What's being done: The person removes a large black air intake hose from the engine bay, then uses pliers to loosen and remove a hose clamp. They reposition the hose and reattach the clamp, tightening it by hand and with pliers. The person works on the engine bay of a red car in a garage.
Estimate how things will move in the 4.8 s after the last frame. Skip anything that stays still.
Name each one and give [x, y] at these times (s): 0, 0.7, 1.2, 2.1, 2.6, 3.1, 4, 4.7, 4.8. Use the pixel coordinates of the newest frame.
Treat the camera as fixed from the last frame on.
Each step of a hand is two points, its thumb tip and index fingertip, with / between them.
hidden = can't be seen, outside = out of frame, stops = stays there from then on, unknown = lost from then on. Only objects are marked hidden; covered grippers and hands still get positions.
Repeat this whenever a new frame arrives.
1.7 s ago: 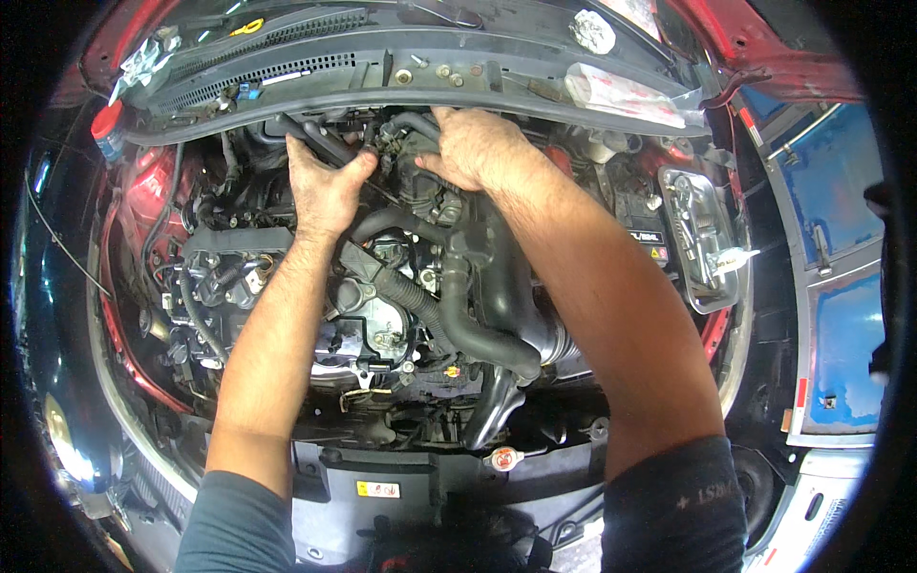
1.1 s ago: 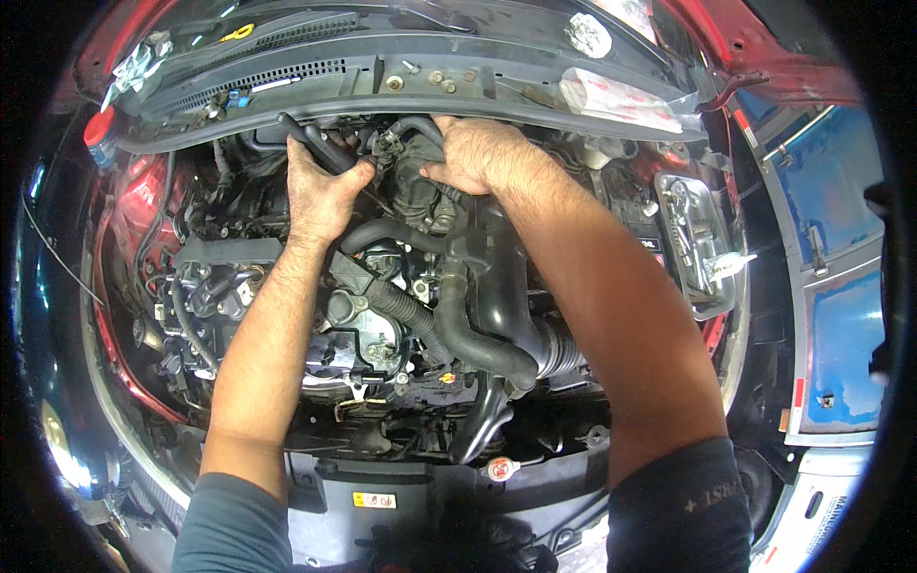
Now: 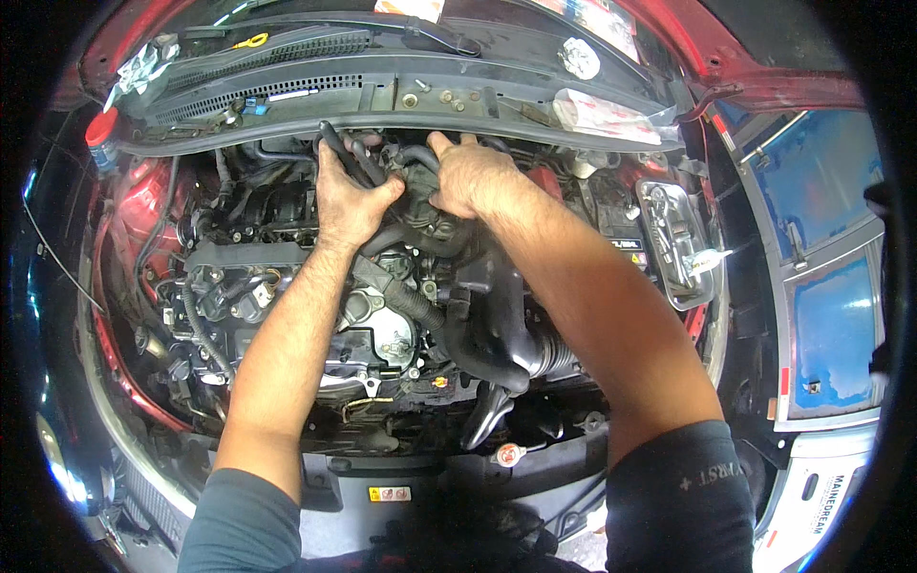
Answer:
long black-handled pliers: [371, 175] [364, 174] [365, 180] [369, 176] [387, 182] [375, 177] [344, 163] [319, 167] [316, 153]
left hand: [395, 179]/[357, 139] [386, 177]/[352, 135] [390, 182]/[354, 143] [394, 180]/[355, 140] [415, 184]/[374, 145] [423, 178]/[325, 124] [348, 160]/[316, 126] [336, 125]/[296, 131] [346, 102]/[312, 113]
right hand: [435, 201]/[441, 143] [418, 196]/[431, 148] [426, 187]/[422, 158] [413, 189]/[421, 152] [435, 193]/[432, 158] [421, 190]/[427, 153] [420, 190]/[434, 157] [368, 196]/[361, 161] [382, 180]/[384, 157]

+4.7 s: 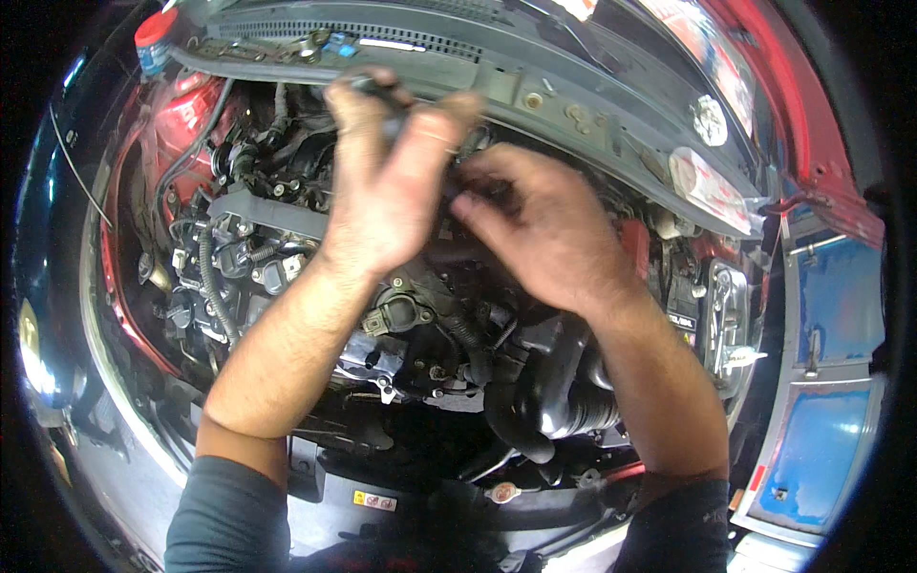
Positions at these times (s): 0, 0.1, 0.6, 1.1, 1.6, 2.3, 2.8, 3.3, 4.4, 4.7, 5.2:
long black-handled pliers: [415, 150] [417, 133] [500, 188] [493, 219] [487, 221] [478, 221] [475, 213] [472, 223] [459, 172] [456, 161] [425, 167]
left hand: [459, 107]/[394, 93] [486, 85]/[422, 78] [478, 65]/[438, 54] [456, 147]/[457, 116] [436, 137]/[443, 100] [433, 138]/[439, 103] [436, 134]/[437, 111] [427, 128]/[425, 107] [466, 209]/[435, 93] [495, 214]/[430, 94] [478, 168]/[421, 99]
right hand: [463, 205]/[465, 157] [485, 190]/[492, 161] [564, 238]/[569, 224] [564, 289]/[571, 264] [552, 296]/[558, 269] [547, 288]/[554, 261] [533, 269]/[544, 249] [550, 284]/[557, 262] [460, 197]/[459, 110] [437, 184]/[446, 98] [417, 220]/[415, 97]

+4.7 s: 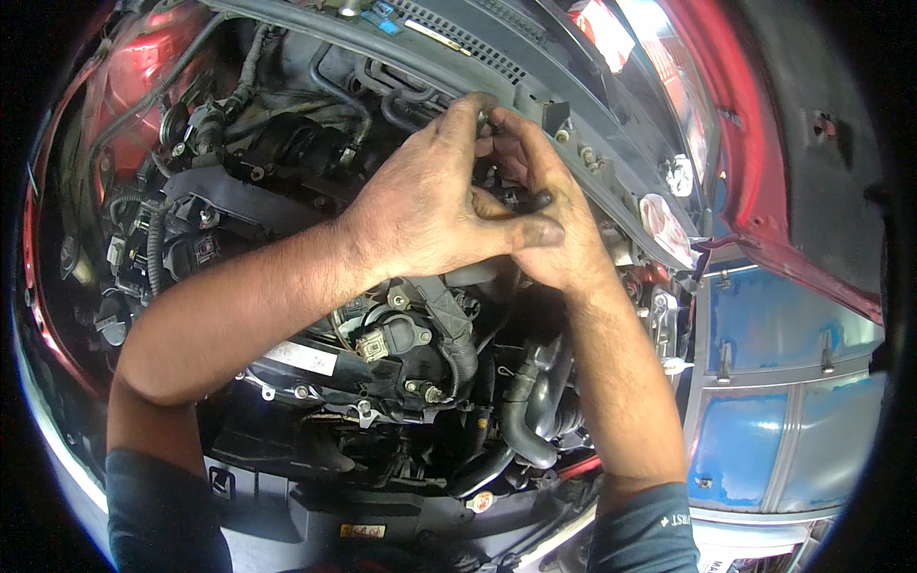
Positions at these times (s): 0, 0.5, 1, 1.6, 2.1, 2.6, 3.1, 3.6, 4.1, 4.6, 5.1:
long black-handled pliers: [499, 183] [470, 184] [422, 168] [460, 151] [442, 154] [484, 144] [504, 171] [492, 179] [414, 159] [527, 170] [467, 159]
left hand: [544, 247]/[484, 106] [528, 197]/[474, 109] [459, 146]/[430, 119] [488, 131]/[477, 102] [468, 136]/[452, 103] [518, 127]/[496, 93] [523, 165]/[518, 112] [509, 173]/[510, 119] [435, 131]/[418, 98] [545, 162]/[546, 123] [489, 156]/[484, 105]
right hand: [467, 201]/[491, 114] [443, 237]/[464, 104] [466, 232]/[471, 123] [512, 235]/[538, 172] [501, 224]/[527, 153] [510, 243]/[528, 191] [517, 232]/[529, 177] [514, 228]/[524, 176] [486, 214]/[498, 169] [522, 232]/[528, 175] [510, 234]/[535, 180]

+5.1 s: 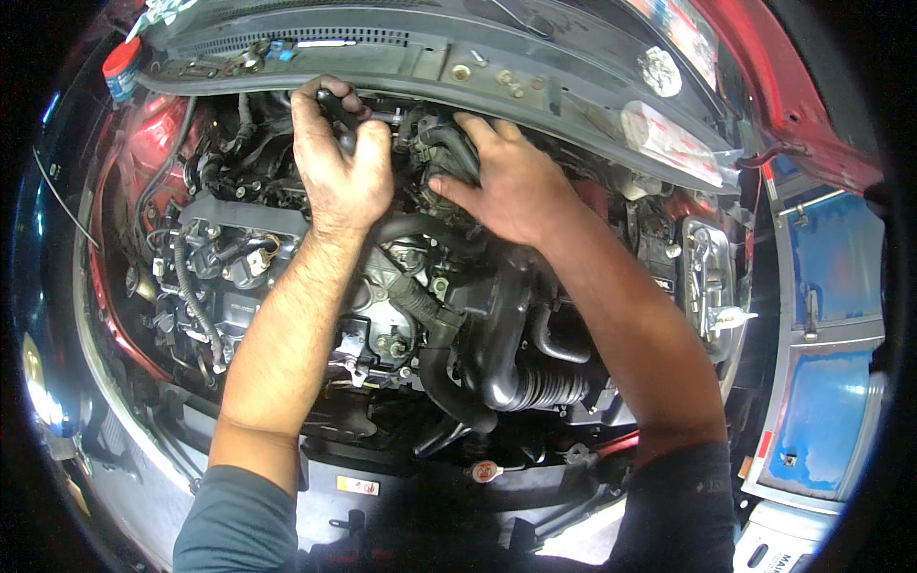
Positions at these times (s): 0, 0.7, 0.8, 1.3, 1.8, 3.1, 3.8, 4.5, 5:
long black-handled pliers: [347, 132] [324, 167] [308, 167] [338, 150] [311, 149] [339, 136] [343, 108] [240, 128] [269, 118]
left hand: [368, 121]/[343, 84] [340, 167]/[309, 127] [330, 164]/[304, 128] [358, 147]/[326, 110] [329, 140]/[304, 111] [366, 129]/[334, 90] [360, 98]/[344, 79] [212, 96]/[231, 91] [238, 94]/[253, 93]
right hand: [451, 184]/[471, 124] [443, 114]/[456, 128] [436, 128]/[470, 134] [461, 179]/[485, 142] [465, 181]/[497, 134] [471, 181]/[494, 146] [467, 175]/[496, 129] [488, 187]/[529, 144] [513, 211]/[538, 135]

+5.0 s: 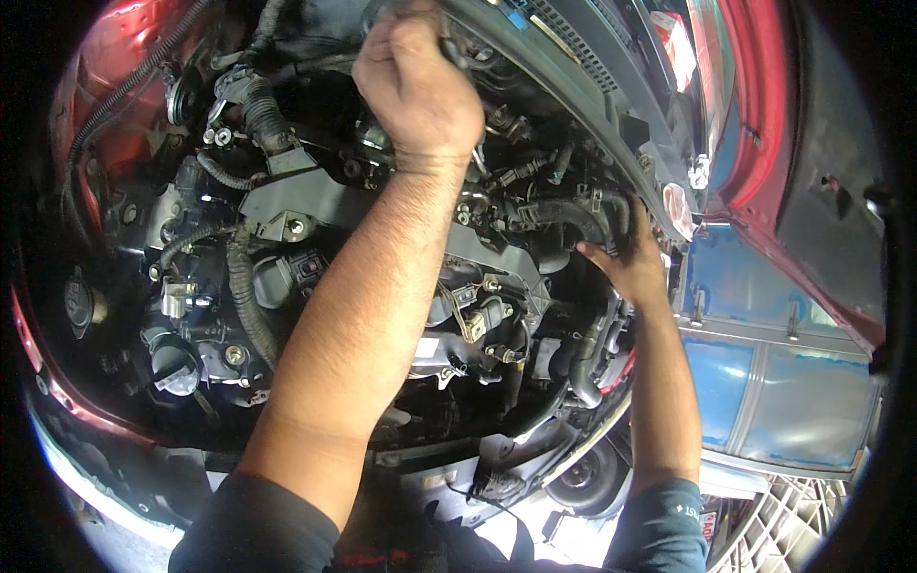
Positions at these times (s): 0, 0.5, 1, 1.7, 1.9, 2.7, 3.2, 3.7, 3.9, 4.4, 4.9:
long black-handled pliers: [461, 86] [455, 98] [493, 115] [575, 213] [562, 211] [559, 227] [577, 208] [603, 214] [608, 199] [610, 202] [604, 196]
left hand: [427, 17]/[425, 24] [390, 15]/[430, 19] [430, 28]/[456, 34] [548, 136]/[535, 118] [548, 149]/[540, 141] [558, 153]/[560, 139] [575, 177]/[570, 158] [579, 252]/[579, 155] [598, 245]/[582, 147] [597, 234]/[606, 166] [621, 215]/[618, 154]
right hand: [591, 243]/[626, 194] [596, 236]/[619, 192] [571, 244]/[594, 202] [599, 238]/[602, 228] [590, 244]/[589, 235] [583, 292]/[584, 266] [604, 260]/[598, 249] [598, 205]/[631, 151] [605, 188]/[622, 146] [668, 161]/[632, 160] [645, 138]/[622, 157]

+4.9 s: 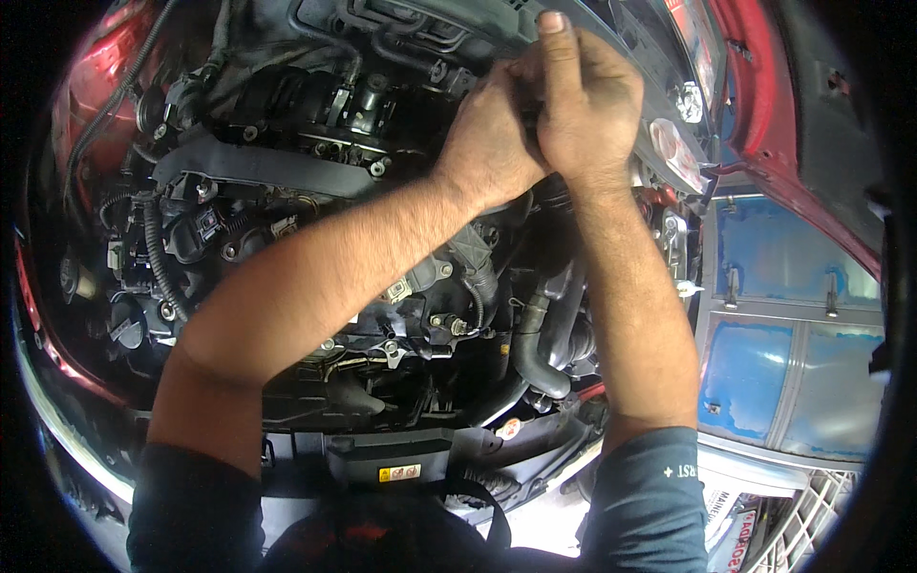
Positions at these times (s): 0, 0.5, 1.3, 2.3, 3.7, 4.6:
long black-handled pliers: [530, 112] [509, 94] [509, 101] [544, 125] [508, 101] [555, 98]
left hand: [571, 139]/[547, 67] [563, 133]/[530, 71] [549, 150]/[527, 77] [548, 161]/[567, 82] [520, 102]/[533, 62] [568, 100]/[585, 68]
right hand: [533, 16]/[533, 57] outside/[511, 47] [512, 5]/[510, 40] [540, 165]/[554, 108] [513, 152]/[530, 101] [521, 159]/[539, 109]

